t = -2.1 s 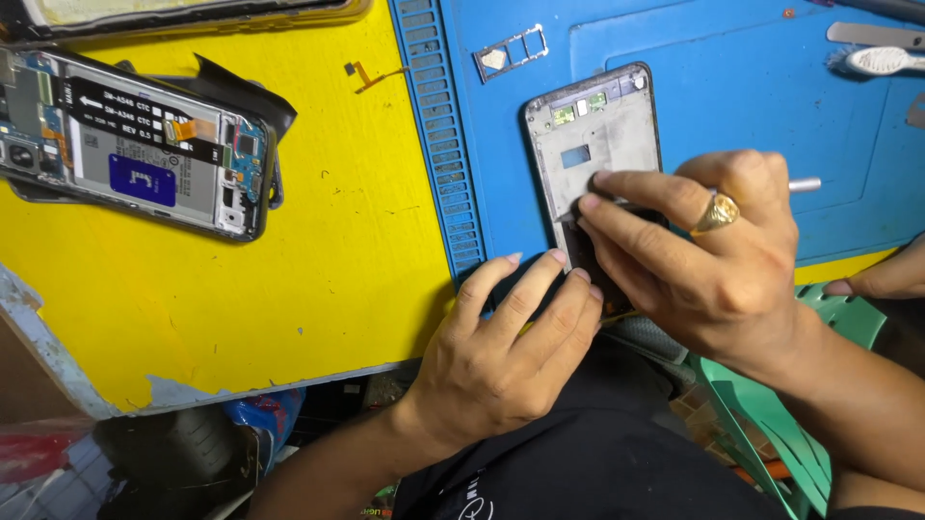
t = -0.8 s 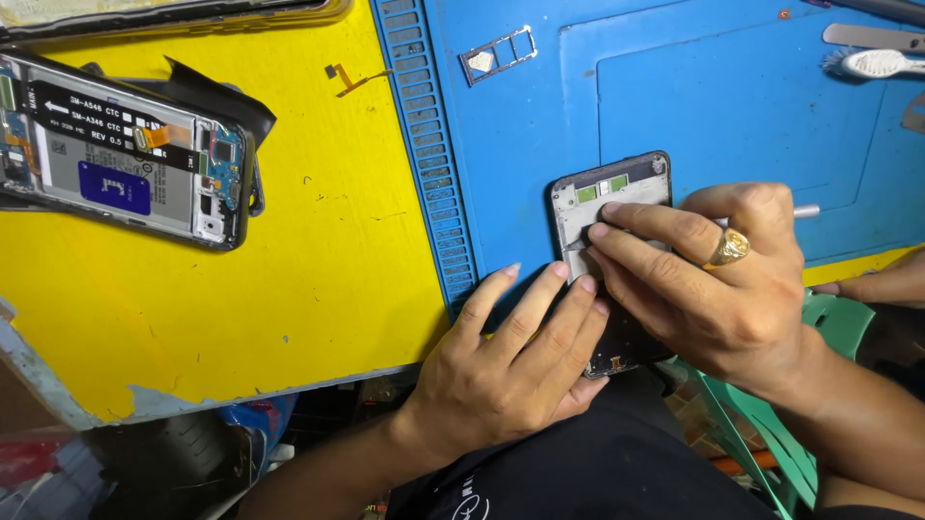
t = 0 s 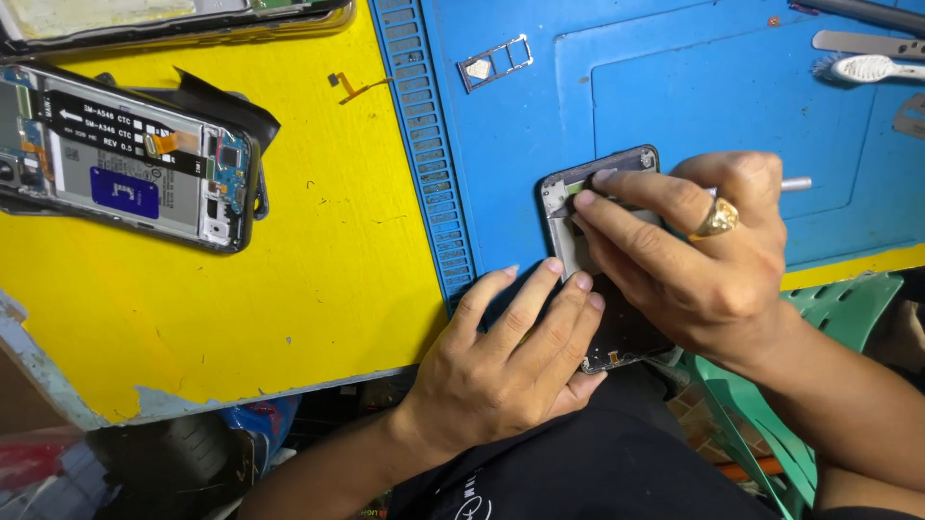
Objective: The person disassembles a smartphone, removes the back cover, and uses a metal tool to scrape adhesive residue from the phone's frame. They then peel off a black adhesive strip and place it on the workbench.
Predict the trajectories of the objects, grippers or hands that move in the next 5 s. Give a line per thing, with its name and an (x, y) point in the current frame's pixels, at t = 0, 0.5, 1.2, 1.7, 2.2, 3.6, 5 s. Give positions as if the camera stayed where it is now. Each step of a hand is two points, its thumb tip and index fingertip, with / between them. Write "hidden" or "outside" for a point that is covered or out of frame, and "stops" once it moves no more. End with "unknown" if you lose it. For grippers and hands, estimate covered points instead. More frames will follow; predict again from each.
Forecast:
silver and black phone frame: (608, 257) (616, 264) (700, 239) (672, 230) (668, 219) (676, 232) (636, 250)
silver metal scraping knife: (687, 198) (784, 181) outside (668, 235) (670, 228) (704, 265) (644, 225)
left hand: (608, 367)/(599, 299) (611, 343)/(619, 292) (654, 256)/(686, 185) (569, 315)/(537, 211) (562, 304)/(543, 209) (581, 268)/(553, 219) (638, 357)/(592, 373)
right hand: (584, 205)/(586, 197) (688, 162)/(692, 151) (872, 203)/(878, 178) (593, 236)/(593, 223) (595, 219)/(592, 213) (628, 303)/(600, 287) (623, 231)/(605, 122)

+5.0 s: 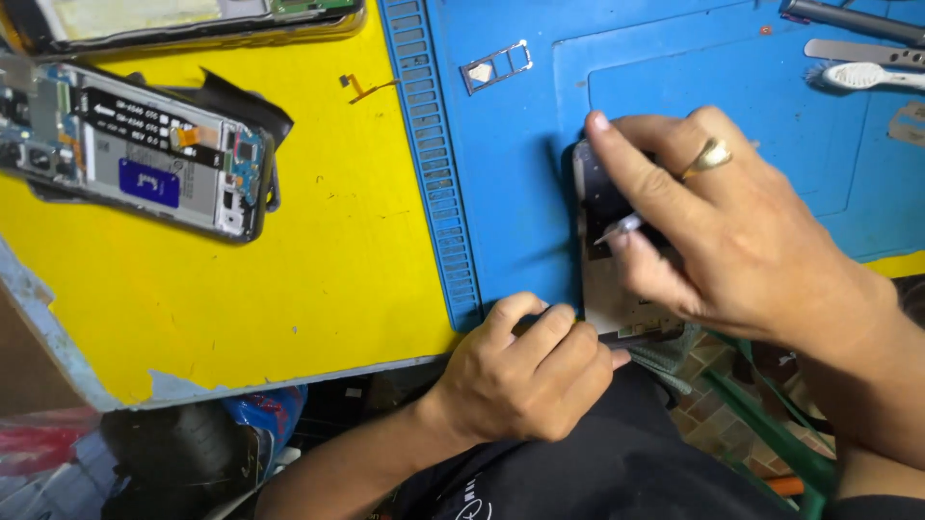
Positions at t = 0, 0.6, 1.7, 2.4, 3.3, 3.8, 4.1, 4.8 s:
silver and black phone frame: (629, 246) (630, 227) (631, 224) (631, 223) (628, 218) (630, 220) (636, 224) (634, 227)
silver metal scraping knife: (636, 221) (706, 161) (699, 169) (703, 168) (706, 218) (709, 238) (713, 245) (706, 263)
left hand: (631, 350)/(587, 366) (631, 328)/(615, 276) (629, 323)/(616, 275) (629, 318)/(614, 272) (632, 325)/(608, 276) (589, 321)/(611, 229) (577, 248)/(592, 216) (571, 281)/(610, 195)
right hand: (617, 227)/(599, 122) (645, 162)/(626, 149) (628, 153)/(613, 141) (626, 173)/(614, 153) (616, 222)/(614, 194) (631, 243)/(618, 224) (641, 240)/(616, 223) (633, 276)/(622, 246)

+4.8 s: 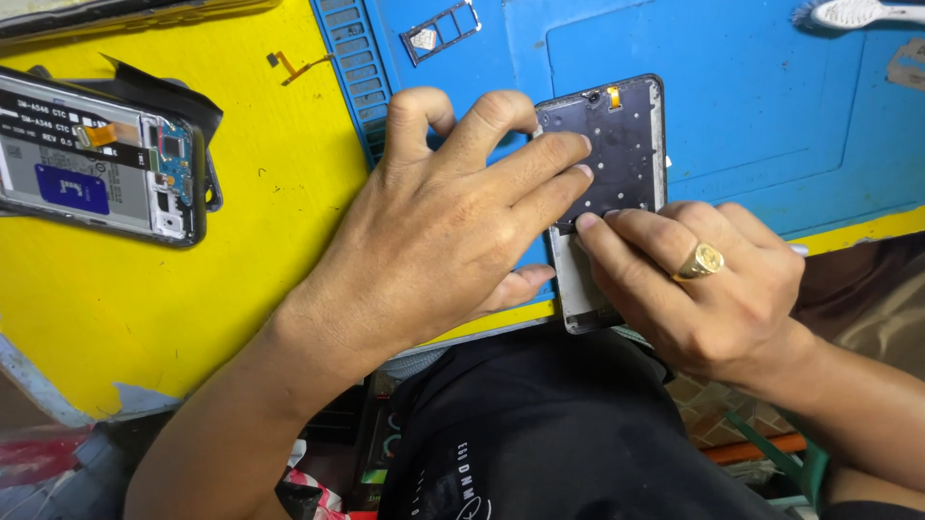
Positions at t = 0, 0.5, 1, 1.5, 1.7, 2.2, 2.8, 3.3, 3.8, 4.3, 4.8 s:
silver metal scraping knife: (682, 238) (681, 290) (683, 280) (684, 316) (683, 303) (693, 298) (691, 308) (690, 321) (687, 317) (689, 314) (694, 310)
left hand: (543, 265)/(574, 169) (544, 265)/(575, 170) (545, 270)/(574, 175) (545, 268)/(578, 170) (543, 265)/(577, 174) (555, 320)/(585, 208) (559, 322)/(585, 207) (585, 317)/(583, 209) (563, 323)/(587, 210) (571, 321)/(587, 208) (572, 320)/(589, 209)
right hand: (605, 257)/(592, 225) (604, 292)/(598, 262) (607, 295)/(598, 263) (610, 319)/(601, 294) (612, 311)/(602, 286) (640, 332)/(607, 310) (618, 336)/(602, 309) (616, 327)/(604, 314) (619, 327)/(605, 311) (616, 324)/(604, 306) (616, 321)/(606, 302)

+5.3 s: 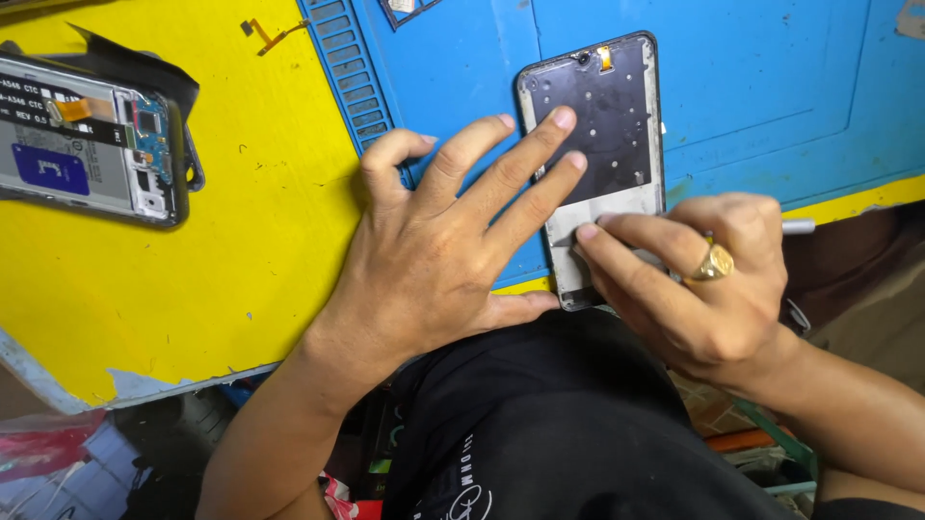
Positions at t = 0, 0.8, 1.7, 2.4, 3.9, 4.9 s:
silver and black phone frame: (596, 170) (598, 165) (594, 164) (596, 167) (678, 175) (565, 124)
silver metal scraping knife: (685, 235) (681, 196) (684, 138) (686, 89) (920, 99) (597, 182)
left hand: (569, 297)/(575, 160) (575, 301)/(579, 133) (580, 281)/(580, 228) (579, 272)/(579, 228) (645, 157)/(645, 136) (454, 152)/(485, 147)
right hand: (599, 252)/(589, 237) (592, 210)/(583, 193) (577, 158)/(572, 144) (570, 110)/(573, 88) (879, 79)/(882, 46) (521, 190)/(512, 178)

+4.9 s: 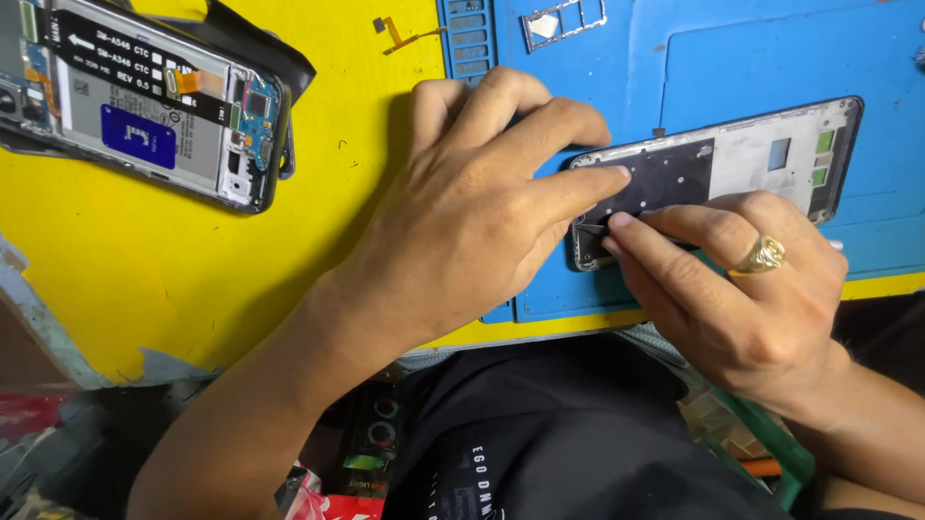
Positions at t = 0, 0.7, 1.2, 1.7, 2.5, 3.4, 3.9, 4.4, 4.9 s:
silver metal scraping knife: (711, 237) (708, 248) (711, 266) (717, 251) (733, 225) (757, 193) (774, 217) (773, 229) (744, 240)
right hand: (623, 230)/(618, 217) (625, 243)/(616, 224) (631, 260)/(618, 244) (630, 261)/(615, 250) (631, 251)/(610, 242) (659, 238)/(630, 239) (663, 251)/(635, 246) (650, 247)/(646, 252) (615, 249)/(622, 255)

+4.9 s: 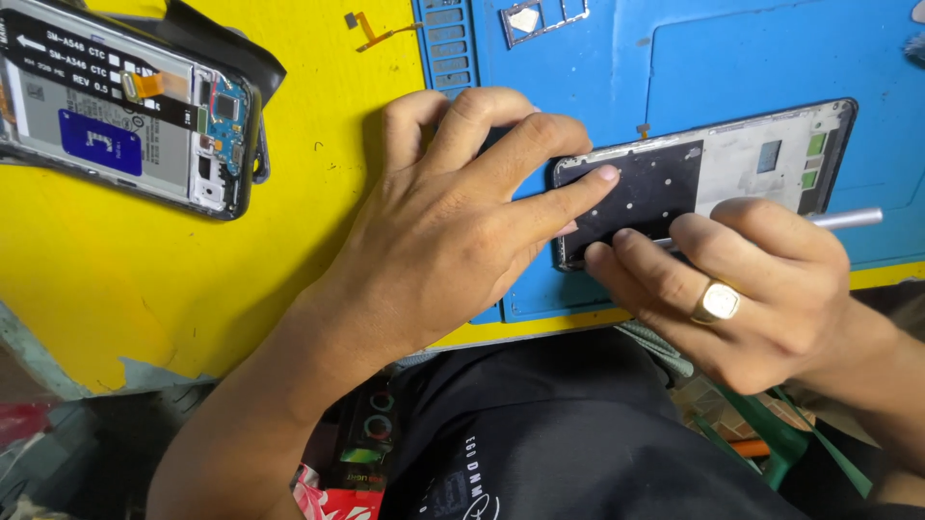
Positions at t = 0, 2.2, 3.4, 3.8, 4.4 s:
silver and black phone frame: (701, 183) (727, 213) (721, 216) (736, 218) (747, 238)
silver metal scraping knife: (730, 240) (741, 230) (733, 235) (743, 242) (753, 244)
left hand: (573, 191)/(605, 186) (627, 222)/(666, 222) (625, 231)/(660, 223) (624, 218)/(666, 227) (640, 247)/(658, 233)

